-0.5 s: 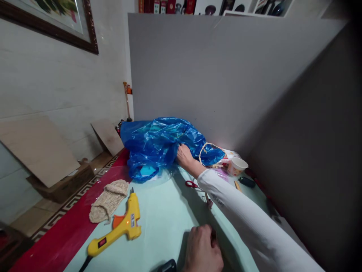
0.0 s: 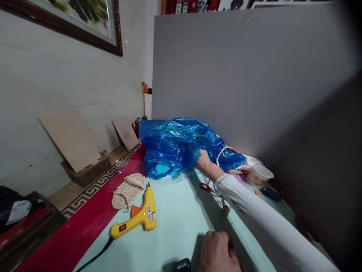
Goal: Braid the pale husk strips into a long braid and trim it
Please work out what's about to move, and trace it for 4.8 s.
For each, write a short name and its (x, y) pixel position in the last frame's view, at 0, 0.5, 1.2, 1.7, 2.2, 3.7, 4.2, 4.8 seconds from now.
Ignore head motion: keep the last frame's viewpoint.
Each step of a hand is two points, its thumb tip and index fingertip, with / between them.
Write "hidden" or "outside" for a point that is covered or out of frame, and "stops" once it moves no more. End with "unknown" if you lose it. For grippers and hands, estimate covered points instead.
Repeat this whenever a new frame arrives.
pale husk braid: (221, 196) (221, 194) (221, 195) (221, 188) (230, 199) (233, 206) stops
wide pale corn husk strip: hidden hidden (210, 169) (263, 237) outside outside outside outside
left hand: (232, 254)/(234, 252) (230, 253)/(234, 252) (229, 248)/(236, 257) (231, 250)/(237, 262) (243, 250)/(237, 254) (249, 257)/(240, 251) (246, 256)/(241, 255) (247, 259)/(242, 262)
right hand: (185, 157)/(186, 152) (191, 153)/(193, 148) (197, 154)/(201, 161) (302, 193)/(308, 192) outside/(286, 247) outside (252, 255)/(247, 259) (250, 256)/(247, 264)

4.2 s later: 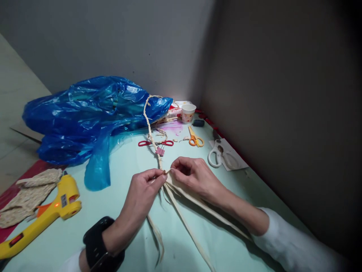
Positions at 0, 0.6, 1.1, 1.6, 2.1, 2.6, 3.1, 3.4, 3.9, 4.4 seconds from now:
pale husk braid: (154, 145) (154, 146) (154, 146) (154, 143) (152, 144) (150, 142) stops
wide pale corn husk strip: (201, 204) (202, 209) (190, 218) (175, 211) (168, 212) (160, 213) (159, 214) (160, 214) (158, 215) (155, 212)
large white scissors: (221, 154) (221, 154) (221, 154) (221, 154) (216, 154) (221, 136) (190, 175) (192, 175) (193, 173) (196, 171)
left hand: (169, 175)/(170, 176) (169, 176)/(170, 181) (168, 175)/(167, 182) (169, 174)/(164, 184) (169, 174)/(160, 184) (163, 176)/(153, 181) (158, 177)/(158, 177) (160, 176)/(161, 175) (162, 174)/(161, 174) (159, 177)/(160, 178)
right hand: (173, 171)/(172, 176) (173, 172)/(173, 180) (170, 174)/(173, 183) (198, 154)/(201, 160) (217, 156)/(220, 152) (224, 144)/(223, 139) (190, 193)/(187, 167) (190, 191)/(188, 168) (192, 184)/(188, 169) (196, 178)/(189, 175)

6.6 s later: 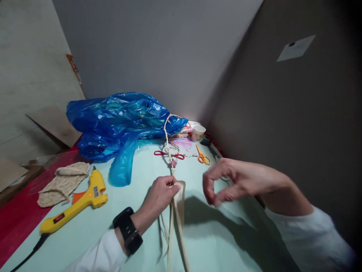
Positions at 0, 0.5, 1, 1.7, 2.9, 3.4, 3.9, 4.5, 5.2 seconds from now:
pale husk braid: (169, 153) (171, 153) (172, 155) (173, 155) (169, 153) (172, 155) (171, 155) (173, 155) (176, 156)
wide pale corn husk strip: (179, 219) (184, 219) (191, 228) (199, 226) hidden (215, 174) stops
left hand: (179, 187)/(178, 192) (185, 185)/(181, 191) (181, 185)/(180, 193) (179, 185)/(178, 193) (177, 183)/(176, 192) (180, 183)/(177, 191) (181, 181)/(179, 190) (179, 179)/(181, 182) (181, 182)/(174, 172)
right hand: (216, 206)/(213, 205) (182, 181)/(181, 186) (184, 187)/(188, 193) (184, 187)/(182, 191) unknown

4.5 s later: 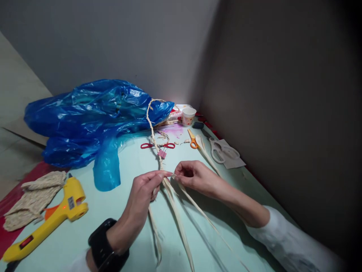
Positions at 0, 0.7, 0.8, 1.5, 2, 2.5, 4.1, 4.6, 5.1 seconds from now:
left hand: (166, 172)/(170, 175) (169, 175)/(162, 165) (169, 176)/(165, 169) (169, 175)/(165, 172) (168, 172)/(165, 174) (164, 173)/(163, 179) unknown
right hand: (175, 178)/(177, 180) (167, 182)/(170, 188) (167, 183)/(170, 189) (175, 176)/(179, 180) (166, 178)/(169, 179) (171, 180)/(167, 180) (169, 176)/(164, 180) (168, 175)/(166, 184) (165, 173)/(165, 182)

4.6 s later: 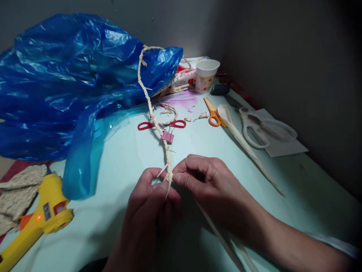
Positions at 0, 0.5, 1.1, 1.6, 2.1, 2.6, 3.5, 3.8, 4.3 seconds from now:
left hand: (175, 177)/(169, 178) (173, 175)/(167, 177) (176, 184)/(165, 188) (169, 176)/(165, 189) (170, 176)/(167, 184) (171, 176)/(166, 182) (171, 176)/(167, 184) (174, 176)/(171, 186) (176, 179)/(168, 194)
right hand: (176, 174)/(174, 188) (171, 173)/(172, 187) (166, 173)/(168, 188) (168, 174)/(171, 183) (180, 187)/(177, 198) (186, 183)/(171, 192) (189, 207)/(182, 224) (176, 210)/(186, 240) (172, 212)/(172, 213)

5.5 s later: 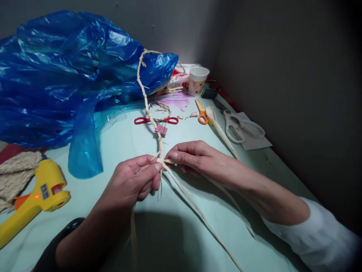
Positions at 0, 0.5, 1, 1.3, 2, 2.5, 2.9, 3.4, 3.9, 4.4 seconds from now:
left hand: (168, 164)/(163, 172) (168, 166)/(165, 174) (167, 165)/(164, 173) (166, 164)/(164, 174) (165, 162)/(162, 172) (161, 160)/(158, 169) (156, 158)/(152, 165) (163, 162)/(159, 170) (166, 171)/(171, 174) (155, 181)/(163, 184)
right hand: (170, 157)/(171, 171) (163, 166)/(166, 174) (164, 166)/(168, 169) (163, 167)/(169, 169) (162, 163)/(166, 166) (164, 164)/(168, 165) (165, 163)/(169, 166) (167, 165)/(169, 165) (168, 164)/(167, 165) (165, 166)/(164, 167)

